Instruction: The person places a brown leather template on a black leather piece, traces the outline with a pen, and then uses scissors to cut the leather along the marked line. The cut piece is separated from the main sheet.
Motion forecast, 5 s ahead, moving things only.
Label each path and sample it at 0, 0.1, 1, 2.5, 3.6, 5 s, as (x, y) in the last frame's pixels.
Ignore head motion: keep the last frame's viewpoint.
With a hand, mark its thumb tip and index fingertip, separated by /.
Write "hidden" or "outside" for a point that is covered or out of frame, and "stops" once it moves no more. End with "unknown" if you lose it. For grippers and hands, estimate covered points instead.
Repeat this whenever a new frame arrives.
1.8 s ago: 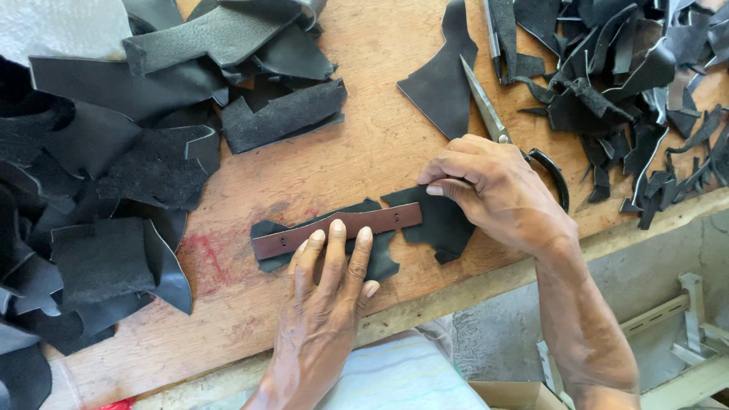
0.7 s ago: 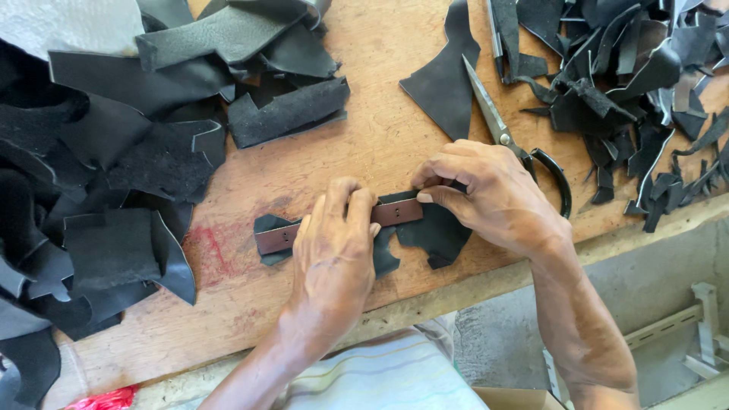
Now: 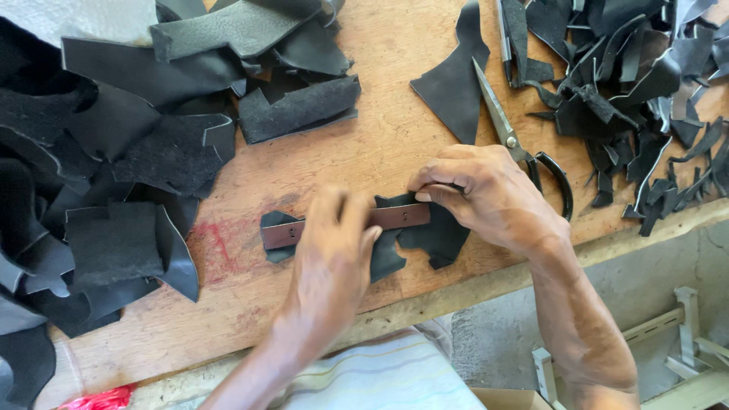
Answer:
left hand: (373, 234)/(368, 211) (361, 255)/(373, 208) (399, 277)/(383, 222) (362, 291)/(330, 231) (382, 296)/(372, 239) (401, 287)/(391, 229)
right hand: (423, 195)/(415, 184) (423, 193)/(417, 182) (425, 230)/(422, 189) (424, 231)/(424, 195) (415, 264)/(409, 197) (415, 215)/(435, 202)

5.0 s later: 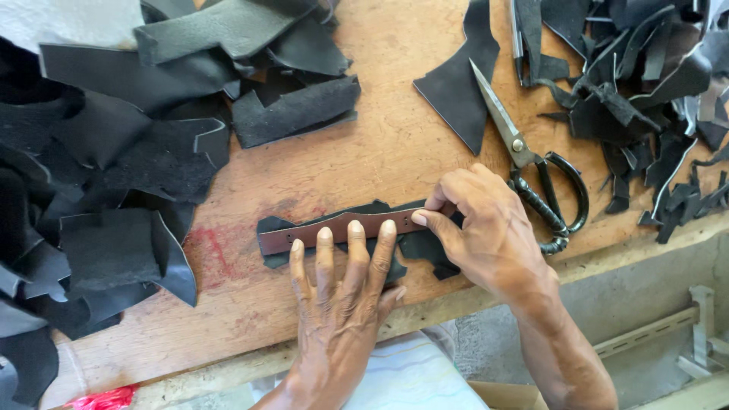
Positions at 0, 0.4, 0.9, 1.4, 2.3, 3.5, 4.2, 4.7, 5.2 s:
clear ballpoint pen: (516, 34) (516, 34) (516, 34) (499, 13) (420, 206) (423, 209) (583, 128) (576, 188) (519, 174)
black-handled scissors: (518, 146) (519, 147) (550, 143) stops
left hand: (403, 291)/(393, 233) (407, 288)/(397, 229) (403, 283)/(396, 228) (402, 283)/(395, 228) (395, 283)/(394, 236) (395, 286)/(396, 236) (399, 287)/(398, 234) (409, 278)/(402, 228) (412, 277)/(405, 227)
right hand: (418, 220)/(439, 207) (434, 202)/(441, 194) (491, 162)/(494, 152) (497, 25)/(516, 21) (425, 264)/(431, 197) (429, 263)/(433, 197) (522, 160)/(505, 154) (471, 201)/(467, 187) (446, 198)/(448, 187)

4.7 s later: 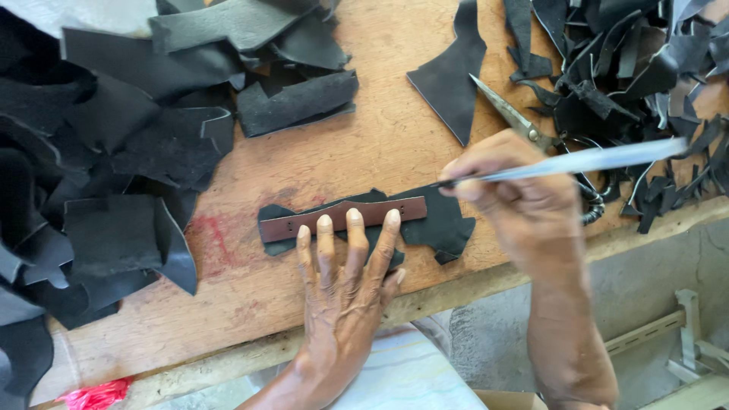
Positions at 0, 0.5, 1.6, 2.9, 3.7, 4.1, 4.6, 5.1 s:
brown leather template strip: (343, 216) (347, 213) (366, 206) (370, 208) (349, 215) stops
clear ballpoint pen: (558, 166) (507, 159) (333, 207) (407, 169) (471, 206) (480, 201) (471, 209) (503, 187)
left hand: (404, 271)/(397, 219) (408, 269)/(401, 218) (417, 277)/(410, 224) (412, 274)/(411, 229) (411, 272)/(402, 215) (412, 269)/(403, 214) (409, 272)/(402, 217) (401, 269)/(407, 211)
right hand: (463, 187)/(459, 174) (440, 188)/(441, 178) (309, 226)/(309, 208) (353, 201)/(354, 192) (423, 213)/(422, 201) (424, 208)/(429, 199) (421, 219)/(419, 207) (446, 193)/(448, 185)

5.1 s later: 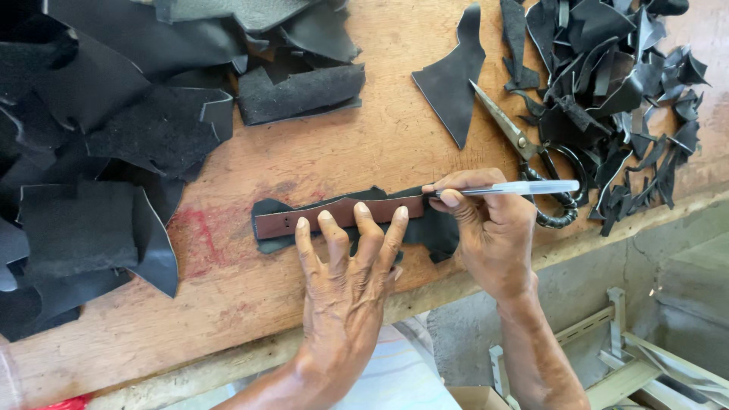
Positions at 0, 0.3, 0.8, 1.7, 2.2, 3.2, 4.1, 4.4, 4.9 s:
clear ballpoint pen: (501, 189) (488, 194) (472, 196) (490, 202) (498, 211) (466, 202) (446, 197) (440, 196) (446, 196)
right hand: (442, 194)/(443, 186) (430, 198)/(437, 191) (417, 203)/(421, 191) (432, 207)/(434, 195) (440, 213)/(441, 204) (413, 208)/(416, 197) (396, 208)/(393, 194) (386, 207)/(380, 192) (395, 205)/(390, 192)

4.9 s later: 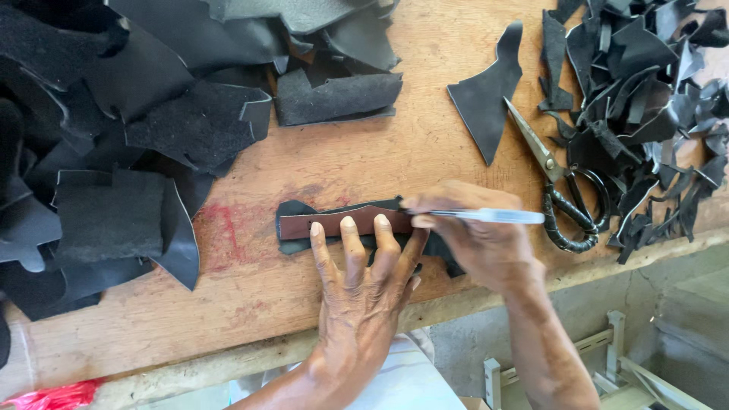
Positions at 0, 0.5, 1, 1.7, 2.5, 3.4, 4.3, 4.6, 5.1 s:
brown leather template strip: (361, 221) (361, 218) (366, 217) (368, 217) (367, 219) (369, 215) (378, 207) stops
clear ballpoint pen: (473, 214) (439, 202) (412, 204) (366, 203) (380, 198) (368, 198) (321, 199) (353, 186) (360, 216)
left hand: (415, 278)/(420, 226) (415, 274)/(416, 226) (398, 285)/(419, 236) (396, 294)/(426, 239) (396, 295)/(421, 236) (405, 284)/(424, 232) (405, 303)/(423, 263) (412, 295)/(429, 247) (398, 304)/(427, 249)
right hand: (419, 218)/(416, 204) (394, 214)/(390, 201) (367, 211)/(356, 199) (317, 219)/(302, 203) (344, 219)/(331, 203) (342, 215)/(326, 200) (294, 230)/(289, 218) (329, 211)/(311, 198) (338, 224)/(320, 210)

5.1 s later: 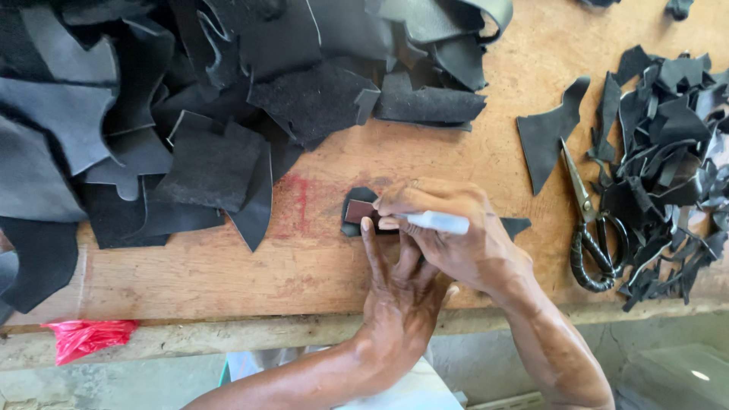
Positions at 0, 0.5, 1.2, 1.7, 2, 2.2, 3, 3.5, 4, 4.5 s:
clear ballpoint pen: (423, 219) (431, 217) (429, 217) (552, 243) (529, 253) (540, 251) (528, 275) (551, 272) (543, 275) (521, 281)
left hand: (418, 312)/(455, 265) (418, 309)/(447, 259) (416, 309)/(438, 271) (443, 299)/(461, 240) (402, 292)/(451, 239) (417, 279)/(442, 235) (401, 231)/(442, 234) (430, 239)/(462, 239) (426, 233)/(462, 237) (409, 212)/(455, 232)
right hand: (399, 222)/(388, 205) (397, 224)/(394, 211) (398, 229)/(395, 216) (495, 239)/(496, 231) (481, 243)/(485, 232) (482, 243)/(486, 232) (479, 261)/(485, 250) (489, 259)/(495, 246) (487, 261)/(495, 253) (464, 263)/(473, 253)

